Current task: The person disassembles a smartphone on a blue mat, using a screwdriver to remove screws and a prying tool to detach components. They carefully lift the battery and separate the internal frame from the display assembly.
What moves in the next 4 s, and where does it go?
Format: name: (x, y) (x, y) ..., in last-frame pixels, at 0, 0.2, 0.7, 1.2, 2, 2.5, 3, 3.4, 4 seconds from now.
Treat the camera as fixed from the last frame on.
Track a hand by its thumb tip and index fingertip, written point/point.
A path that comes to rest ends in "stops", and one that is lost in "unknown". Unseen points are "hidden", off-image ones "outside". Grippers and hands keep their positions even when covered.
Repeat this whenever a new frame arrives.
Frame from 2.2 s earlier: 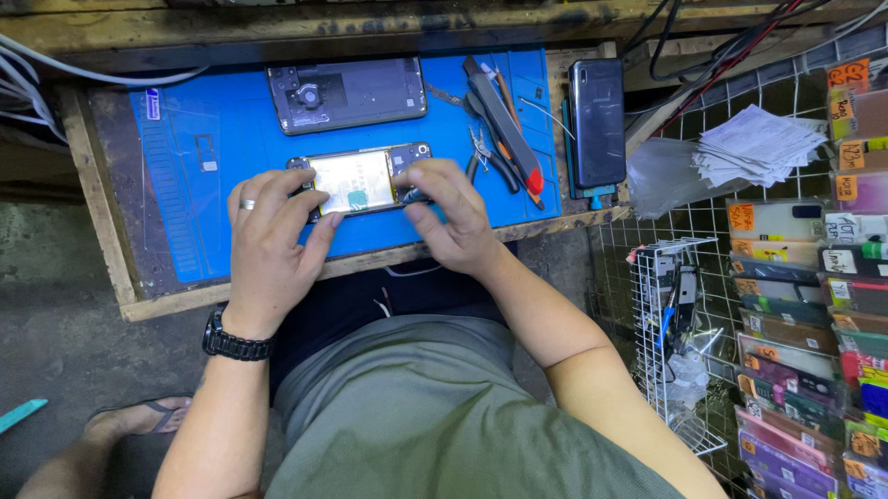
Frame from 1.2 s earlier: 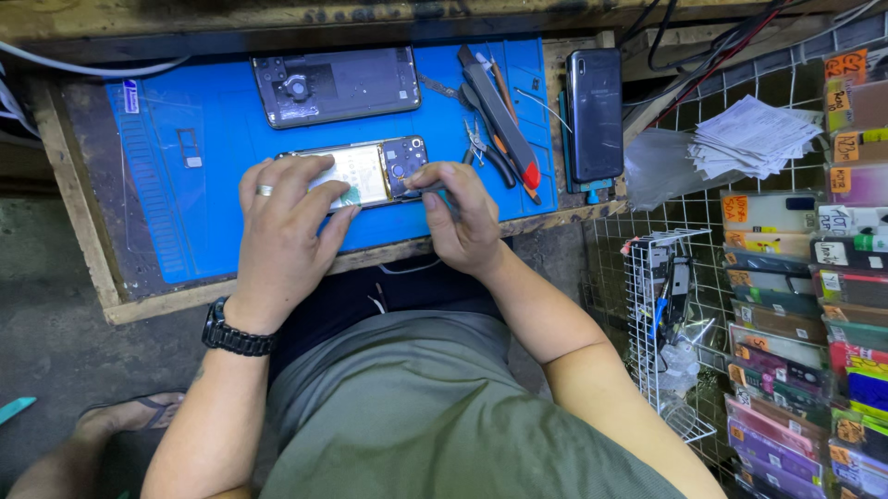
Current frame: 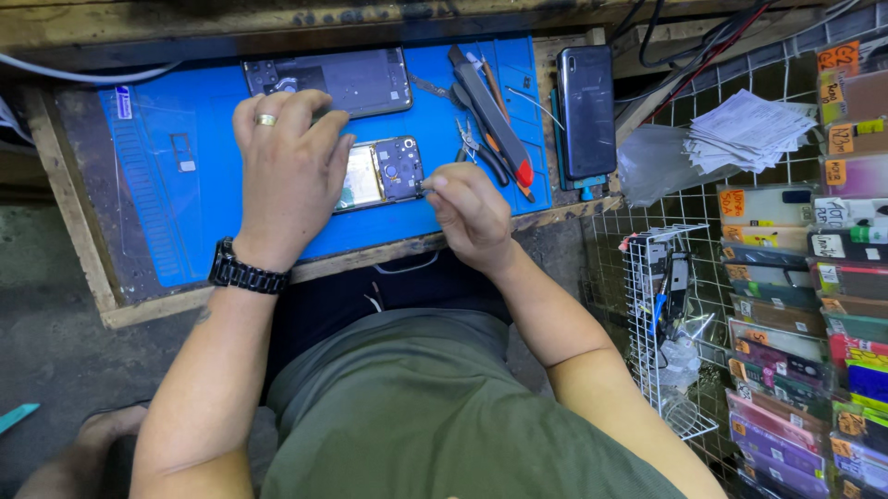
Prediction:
small precision screwdriver: (429, 190) (430, 188) (440, 184) (434, 180) (439, 183) (426, 178) (439, 181) (435, 187) (468, 181)
left hand: (351, 142)/(342, 127) (346, 152)/(334, 135) (307, 189)/(291, 159) (328, 221)/(292, 161) (321, 219)/(281, 153) (311, 212)/(268, 143) (324, 218)/(283, 155) (328, 216)/(289, 155) (381, 222)/(368, 183)
right hand: (427, 196)/(435, 176) (418, 201)/(432, 172) (432, 184)/(443, 159) (431, 187)/(438, 150) (438, 191)/(452, 157) (416, 192)/(433, 159) (434, 187)/(447, 160) (428, 201)/(445, 168) (460, 191)/(500, 162)

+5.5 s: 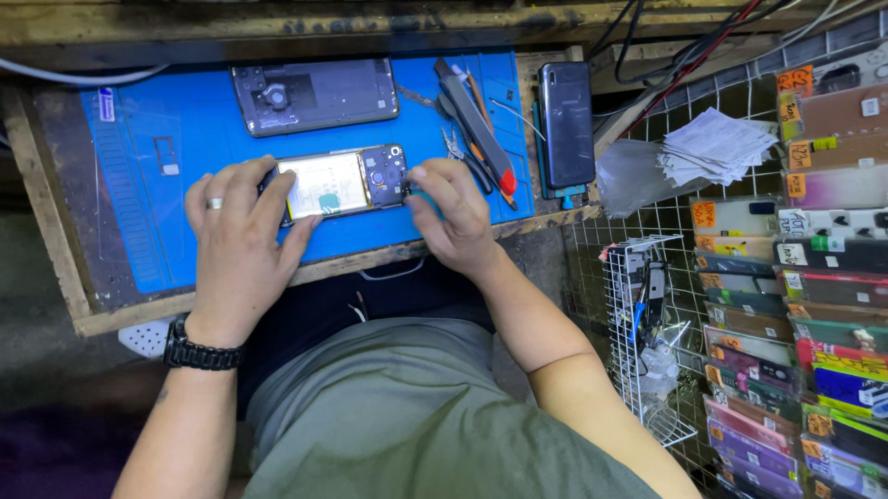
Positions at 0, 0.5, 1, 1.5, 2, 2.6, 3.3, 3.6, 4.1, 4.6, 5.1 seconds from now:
small precision screwdriver: (416, 189) (426, 177) (429, 175) (435, 180) (447, 170) (443, 168) (412, 176) (417, 172) (416, 176) (422, 174) (436, 172)
left hand: (317, 222)/(291, 178) (320, 226)/(284, 168) (321, 226)/(285, 168) (334, 223)/(314, 181) (384, 191)/(379, 178) (351, 144)/(347, 139) (327, 205)/(307, 167) (323, 218)/(301, 177) (326, 216)/(304, 178) (344, 217)/(327, 181) (390, 211)/(385, 178)
right hand: (413, 198)/(418, 172) (415, 188)/(429, 155) (424, 180)/(427, 142) (432, 185)/(452, 150) (438, 181)/(482, 144) (433, 179)/(469, 135) (409, 185)/(411, 158) (418, 182)/(419, 149) (405, 191)/(416, 153) (414, 179)/(423, 148) (431, 180)/(450, 142)

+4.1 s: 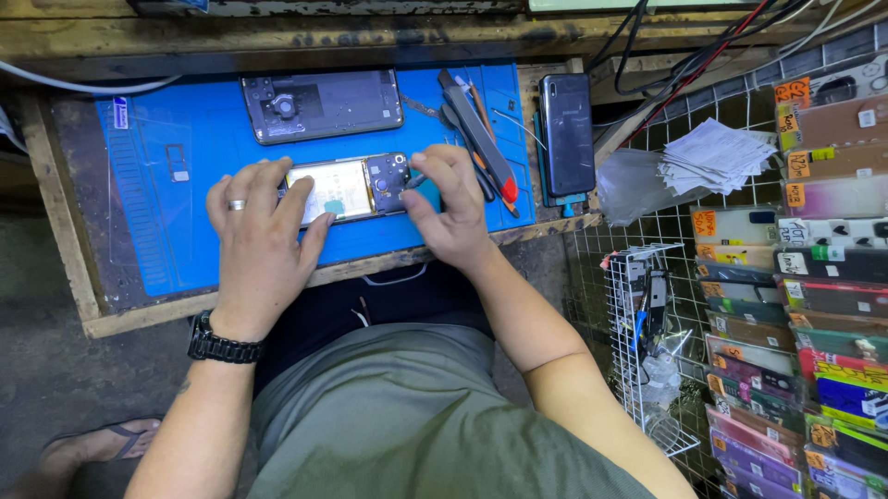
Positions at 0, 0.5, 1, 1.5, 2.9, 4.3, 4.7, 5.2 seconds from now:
small precision screwdriver: (418, 179) (424, 177) (437, 175) (434, 176) (429, 150) (420, 145) (420, 150) (414, 156)
left hand: (329, 219)/(308, 181) (347, 220)/(330, 184) (392, 214)/(387, 181) (376, 216)/(369, 187) (343, 132)/(341, 120) (314, 228)/(279, 182) stops
right hand: (406, 194)/(418, 157) (416, 182)/(424, 152) (432, 183)/(451, 146) (429, 183)/(447, 149) (423, 157)/(440, 117) (412, 157)/(425, 112) (413, 161)/(429, 117) (402, 169)/(417, 131)

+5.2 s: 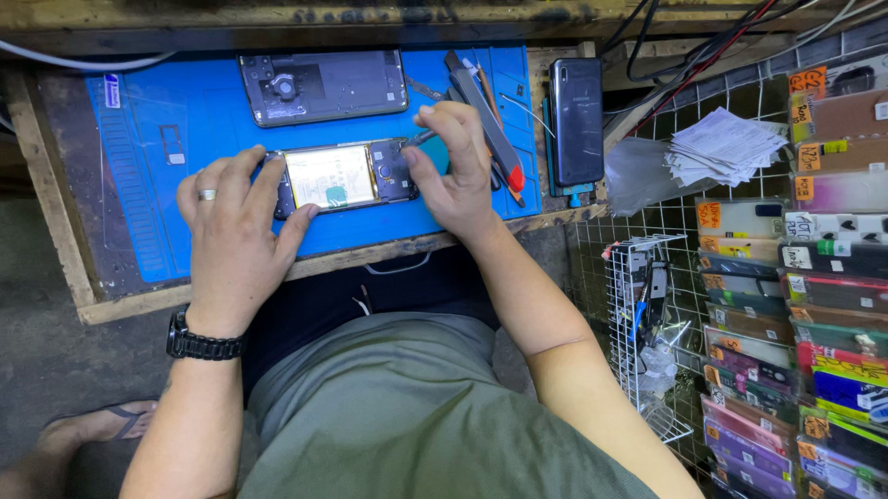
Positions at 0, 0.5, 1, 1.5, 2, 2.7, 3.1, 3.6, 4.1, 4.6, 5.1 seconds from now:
small precision screwdriver: (422, 137) (420, 135) (446, 137) (462, 128) (447, 135) (431, 149) (429, 144) (419, 142) (426, 147) (452, 146) (482, 134)
left hand: (314, 212)/(280, 162) (312, 210)/(283, 166) (362, 184)/(355, 147) (366, 101)/(357, 105) (329, 160)/(318, 135) (312, 205)/(290, 166) (309, 207)/(287, 170) (301, 213)/(277, 176) (300, 203)/(283, 164) (356, 191)/(345, 152) (369, 121)/(362, 112)
right hand: (408, 151)/(425, 111) (407, 154)/(425, 109) (434, 150)/(482, 102) (447, 138)/(493, 87) (436, 146)/(462, 97) (425, 146)/(428, 120) (427, 141)/(427, 115) (413, 146)/(412, 108) (421, 154)/(426, 115) (436, 157)/(480, 114) (459, 146)/(522, 107)

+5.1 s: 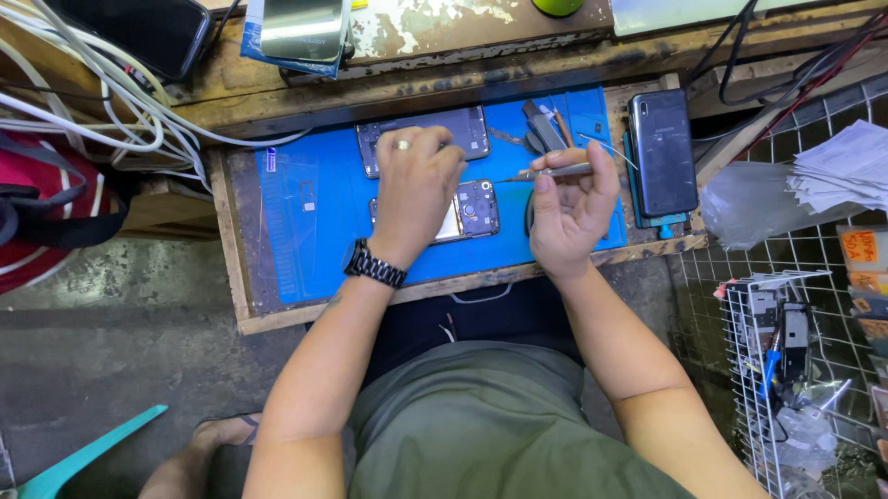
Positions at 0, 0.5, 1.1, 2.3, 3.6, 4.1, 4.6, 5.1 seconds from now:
small precision screwdriver: (558, 172) hidden hidden hidden hidden (462, 215) (418, 235) (413, 239)
dark plastic motherboard cover: (476, 208) (476, 208) (459, 198) hidden (547, 210) (540, 216) stops
left hand: (463, 167)/(458, 161) (425, 205)/(418, 174) (413, 251)/(387, 205) (417, 249)/(383, 197) (415, 259)/(387, 194) (399, 266)/(375, 201) (401, 263)/(378, 205) (396, 264)/(377, 209)
right hand: (539, 183)/(592, 147) (502, 204)/(491, 179) (451, 198)/(478, 171) (479, 191)/(496, 180) (550, 194)/(558, 171) (460, 220)/(457, 193) (417, 240)/(424, 216) (410, 246)/(417, 224)

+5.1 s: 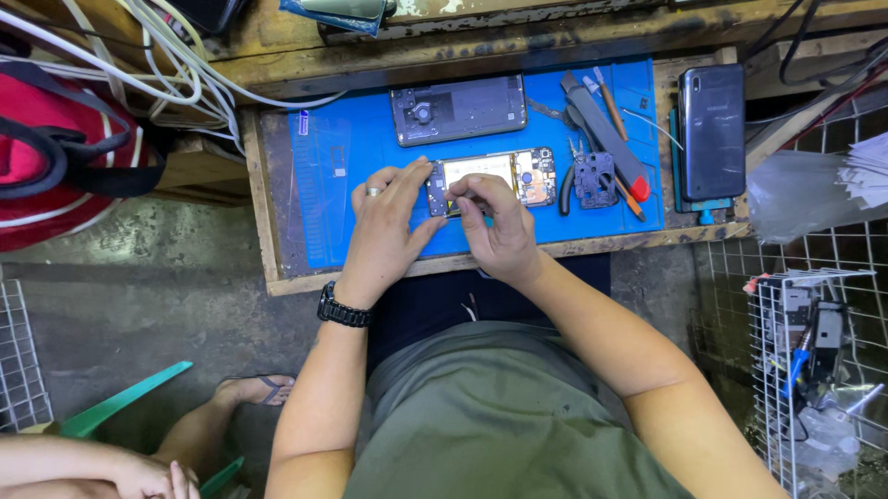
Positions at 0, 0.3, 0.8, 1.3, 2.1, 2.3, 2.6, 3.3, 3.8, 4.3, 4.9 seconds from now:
small precision screwdriver: (466, 197) (443, 204) (440, 201) (435, 200) (440, 201) (442, 205) (450, 203) (524, 171) (484, 184) (459, 183) (433, 173)
left hand: (442, 225)/(428, 167) (437, 224)/(429, 166) (441, 223)/(431, 185) (440, 222)/(428, 192) (430, 213)/(427, 196) (430, 214)/(427, 197) (432, 215)/(428, 197) (455, 137)/(452, 131) (433, 164)/(433, 136) (435, 223)/(422, 184) (440, 227)/(424, 177)
right hand: (461, 206)/(473, 181) (450, 222)/(443, 201) (456, 221)/(434, 193) (448, 212)/(432, 183) (447, 220)/(437, 186) (447, 223)/(438, 188) (452, 215)/(446, 185) (516, 182)/(555, 137) (482, 196)/(503, 156) (457, 193)/(462, 156) (444, 183)/(432, 151)

